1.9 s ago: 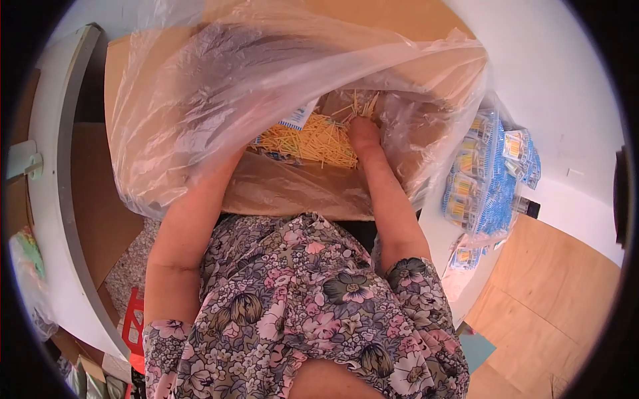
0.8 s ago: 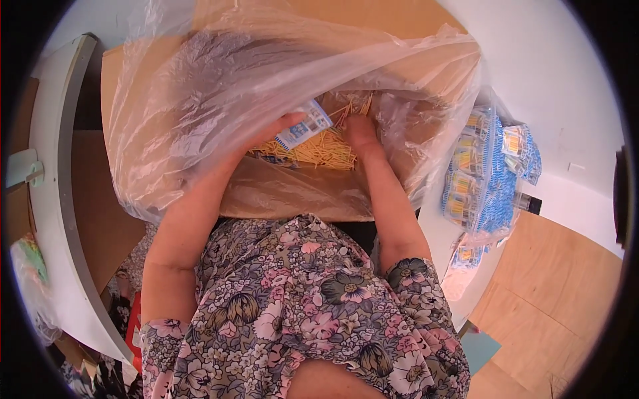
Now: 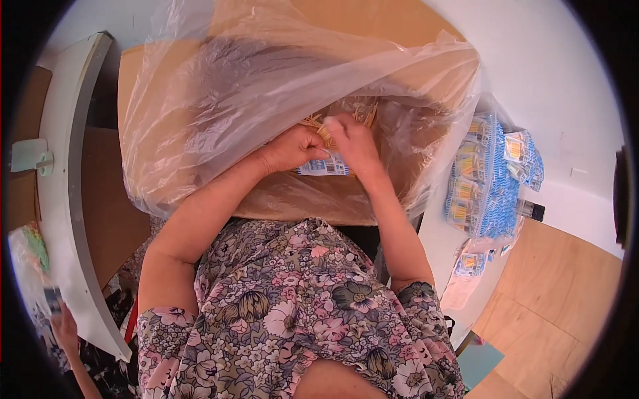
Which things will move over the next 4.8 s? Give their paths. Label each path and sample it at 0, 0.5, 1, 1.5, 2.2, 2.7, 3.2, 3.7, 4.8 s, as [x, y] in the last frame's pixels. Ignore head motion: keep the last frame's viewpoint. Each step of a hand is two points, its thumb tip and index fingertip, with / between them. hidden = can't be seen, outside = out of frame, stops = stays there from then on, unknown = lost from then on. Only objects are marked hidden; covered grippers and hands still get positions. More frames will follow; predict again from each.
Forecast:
small blue-and-white plastic packet: [323, 165] [317, 141] [317, 140] [316, 140] [321, 159] [323, 158] [317, 163] [320, 140] [350, 172]
bundle of yellow sticks: [326, 132] [317, 112] [317, 113] [316, 112] [324, 127] [324, 122] [333, 126] [336, 183] [384, 174]
left hand: [322, 159]/[320, 157] [316, 130]/[316, 136] [318, 132]/[316, 136] [316, 130]/[315, 136] [320, 150]/[319, 152] [322, 146]/[323, 147] [326, 153]/[324, 151] [321, 134]/[326, 138] [351, 184]/[358, 177]
right hand: [328, 122]/[334, 123] [356, 146]/[356, 147] [347, 154]/[347, 154] [341, 152]/[341, 150] [343, 123]/[341, 124] [331, 131]/[331, 131] [318, 118]/[327, 127] [330, 173]/[338, 175] [383, 155]/[387, 162]

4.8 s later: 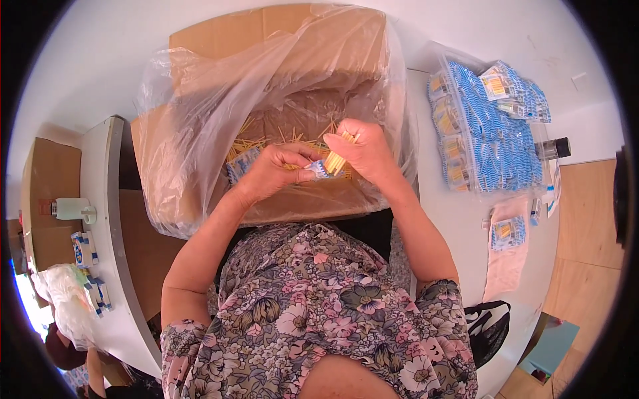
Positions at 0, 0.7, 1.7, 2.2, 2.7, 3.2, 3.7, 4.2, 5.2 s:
small blue-and-white plastic packet: [319, 170] [390, 226] [508, 232] stops
small blue-and-white plastic packet: hidden hidden [258, 156] [285, 128] [288, 137] [294, 144] [313, 163] [310, 176] [280, 142]
bundle of yellow sticks: hidden hidden hidden hidden hidden hidden [304, 139] [299, 146] [311, 172]
left hand: [313, 177]/[320, 169] [288, 166]/[288, 165] [251, 161]/[250, 152] [283, 139]/[284, 125] [284, 137]/[282, 124] [286, 141]/[286, 130] [306, 169]/[311, 165] [305, 173]/[308, 170] [282, 137]/[288, 138]
right hand: [327, 140]/[338, 146] [407, 223]/[410, 212] [435, 207]/[435, 197] [311, 123]/[316, 126] [349, 152]/[350, 152] [344, 150]/[346, 145] [300, 147]/[303, 147] [293, 142]/[293, 134] [297, 157]/[309, 163]

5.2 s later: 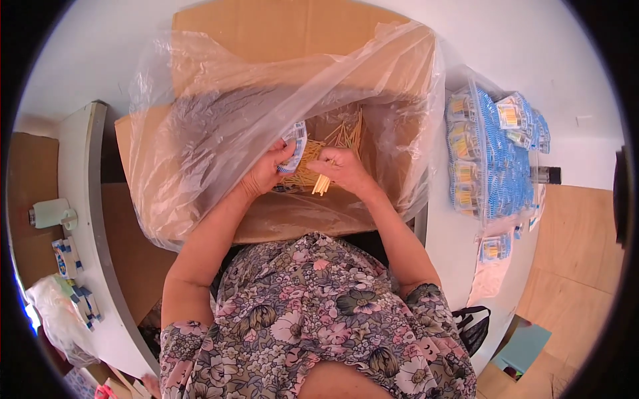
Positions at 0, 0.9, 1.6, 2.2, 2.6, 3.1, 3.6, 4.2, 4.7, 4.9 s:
small blue-and-white plastic packet: [294, 147] [313, 196] [315, 191] [307, 169] [313, 166] [319, 170] [363, 194] [495, 248] stops
bundle of yellow sticks: [323, 182] [316, 165] [326, 164] [350, 185] [342, 173] [342, 165] hidden hidden hidden hidden
left hand: [296, 142]/[302, 144] [312, 195]/[319, 189] [314, 189]/[320, 183] [305, 167]/[311, 167] [311, 176]/[316, 168] [314, 173]/[320, 170] [346, 187]/[351, 178] [238, 155]/[239, 147] [248, 163]/[245, 152] [241, 161]/[240, 151]
right hand: [310, 165]/[321, 171] [305, 161]/[315, 159] [325, 153]/[331, 154] [342, 173]/[347, 176] [337, 154]/[339, 160] [349, 161]/[352, 149] [389, 208]/[396, 195] [500, 247]/[511, 248] [508, 247]/[520, 246] [503, 245]/[512, 243]

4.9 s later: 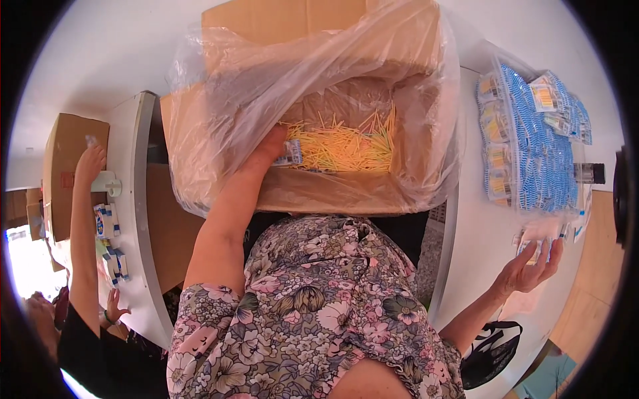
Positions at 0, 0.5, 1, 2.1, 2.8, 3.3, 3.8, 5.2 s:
small blue-and-white plastic packet: [289, 153] [300, 146] [343, 150] [335, 115] [336, 118] [332, 122] [315, 123] [365, 181]
bundle of yellow sticks: hidden hidden hidden hidden hidden hidden [361, 109] [348, 149]
left hand: [280, 147]/[279, 138] [276, 132]/[279, 123] [344, 141]/[349, 135] [322, 113]/[322, 106] [321, 114]/[321, 106] [319, 116]/[317, 105] [305, 119]/[301, 108] [354, 171]/[358, 168]
right hand: [539, 242]/[549, 239] [501, 229]/[510, 224] [358, 154]/[362, 123] [373, 150]/[372, 148] [365, 147]/[358, 137] [362, 145]/[362, 138] [357, 86]/[352, 89] [349, 156]/[340, 124]

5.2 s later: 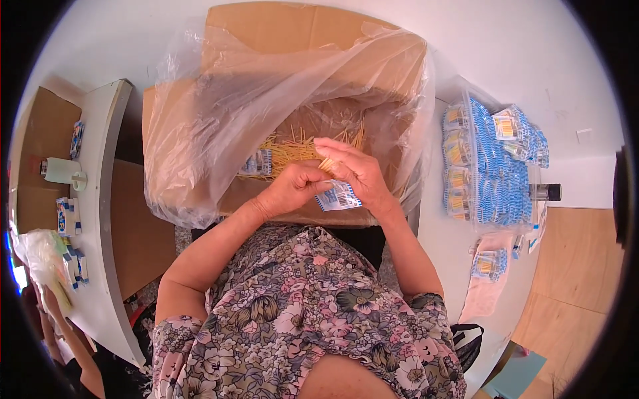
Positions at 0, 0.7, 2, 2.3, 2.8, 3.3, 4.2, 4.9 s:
small blue-and-white plastic packet: [338, 196] [322, 176] [423, 248] [485, 264] stops
small blue-and-white plastic packet: hidden hidden hidden hidden [258, 161] [294, 148] [299, 152] [318, 177]
bundle of yellow sticks: [326, 165] [359, 178] hidden hidden hidden hidden hidden hidden
left hand: [330, 185]/[333, 182] [316, 180]/[318, 176] [289, 169]/[287, 161] [245, 154]/[247, 152] [247, 156]/[249, 146] [290, 153]/[292, 149] [290, 150]/[291, 146] [309, 177]/[312, 174]
right hand: [329, 171]/[323, 141] [356, 148]/[364, 163] [434, 249]/[442, 237] [492, 264]/[503, 263] [495, 243]/[507, 238] [336, 158]/[335, 151] [321, 161]/[320, 161] [309, 161]/[313, 163]

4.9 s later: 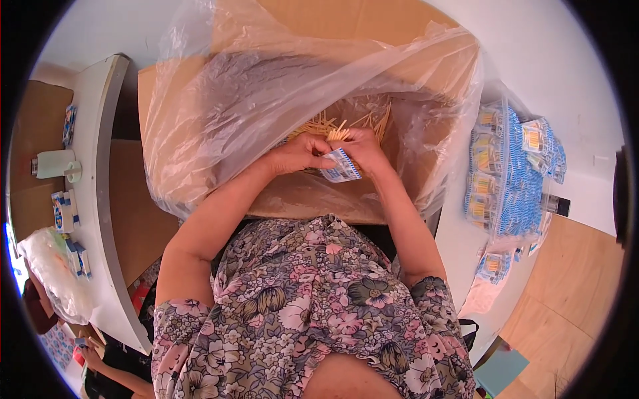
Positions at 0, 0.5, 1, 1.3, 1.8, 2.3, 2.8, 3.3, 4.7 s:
small blue-and-white plastic packet: [339, 166] [329, 175] [327, 174] [332, 174] [323, 181] [331, 153] [288, 150] [341, 150] [496, 267]
bundle of yellow sticks: [337, 136] [334, 146] [331, 139] [344, 138] [336, 151] [365, 155] [363, 173] [382, 177] hidden
left hand: [331, 167]/[334, 163] [328, 169]/[328, 166] [328, 166]/[326, 164] [332, 170]/[334, 166] [324, 178]/[325, 176] [330, 148]/[330, 150] [286, 130]/[285, 125] [333, 150]/[337, 144] [269, 134]/[267, 124]
right hand: [330, 147]/[333, 148] [341, 135]/[338, 124] [323, 131]/[334, 129] [329, 134]/[333, 140] [331, 137]/[339, 145] [361, 134]/[364, 143] [358, 154]/[366, 165] [381, 150]/[384, 163] [507, 271]/[514, 266]

